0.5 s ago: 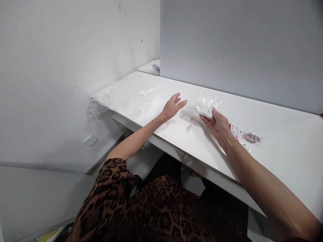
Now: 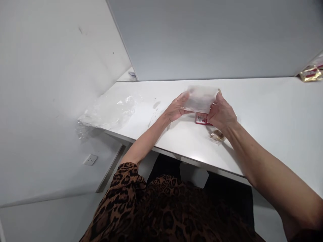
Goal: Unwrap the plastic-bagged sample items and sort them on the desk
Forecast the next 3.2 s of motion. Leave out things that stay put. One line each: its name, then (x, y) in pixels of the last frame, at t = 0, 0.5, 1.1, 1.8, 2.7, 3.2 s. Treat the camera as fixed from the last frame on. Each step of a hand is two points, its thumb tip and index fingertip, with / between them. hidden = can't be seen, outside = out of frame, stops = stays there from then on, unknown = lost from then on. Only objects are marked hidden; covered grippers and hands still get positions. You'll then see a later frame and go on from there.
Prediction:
clear plastic wrapping bag: (200, 99) (196, 94) (214, 98) (188, 103) (207, 102) (196, 92)
red and white sample packet: hidden hidden hidden (186, 106) (200, 110) (199, 115)
left hand: (190, 91)/(195, 92) (190, 98)/(187, 98) (196, 101)/(200, 104) (192, 104)/(193, 104) (183, 96)/(198, 97) (166, 89)/(186, 84)
right hand: (215, 90)/(206, 93) (215, 91)/(208, 95) (224, 88)/(220, 98) (194, 107)/(198, 99) (198, 109)/(202, 99) (198, 106)/(205, 101)

